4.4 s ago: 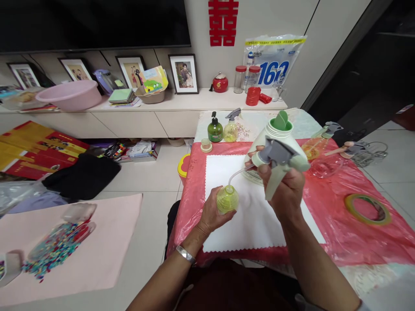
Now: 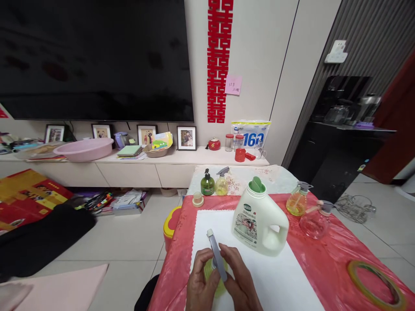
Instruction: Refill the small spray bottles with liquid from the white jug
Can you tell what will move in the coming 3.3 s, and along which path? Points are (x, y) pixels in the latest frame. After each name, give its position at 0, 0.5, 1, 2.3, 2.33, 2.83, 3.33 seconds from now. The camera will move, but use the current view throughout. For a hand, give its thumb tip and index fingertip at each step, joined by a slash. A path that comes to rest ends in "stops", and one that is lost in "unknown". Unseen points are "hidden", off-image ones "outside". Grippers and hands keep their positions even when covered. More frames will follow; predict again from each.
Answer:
yellow translucent spray bottle: (213, 276) (216, 276) (217, 276) (218, 277) (217, 278) (220, 288) outside
gray and pale green spray head: (217, 255) (218, 255) (218, 258) (220, 254) (220, 254) (226, 260) (237, 271)
left hand: (218, 265)/(215, 254) (213, 264)/(213, 257) (215, 268)/(210, 256) (211, 268)/(209, 253) (212, 269)/(210, 254) (228, 294)/(215, 259) outside/(226, 260)
right hand: (223, 270)/(218, 249) (221, 267)/(214, 255) (218, 270)/(214, 262) (220, 267)/(213, 262) (220, 267)/(214, 263) (220, 281)/(216, 265) outside/(230, 280)

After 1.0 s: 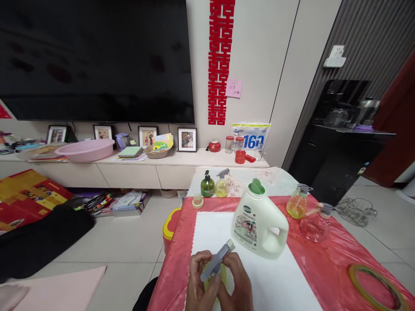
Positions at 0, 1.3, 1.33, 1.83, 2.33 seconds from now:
yellow translucent spray bottle: (216, 278) (217, 280) (217, 281) (219, 290) outside
gray and pale green spray head: (217, 260) (219, 256) (219, 256) (225, 262) (236, 273)
left hand: (215, 270)/(209, 259) (211, 270)/(209, 256) (212, 271)/(210, 256) (228, 297)/(214, 261) outside/(226, 262)
right hand: (217, 273)/(213, 264) (219, 269)/(213, 264) (219, 269)/(213, 265) (219, 284)/(215, 267) outside/(230, 283)

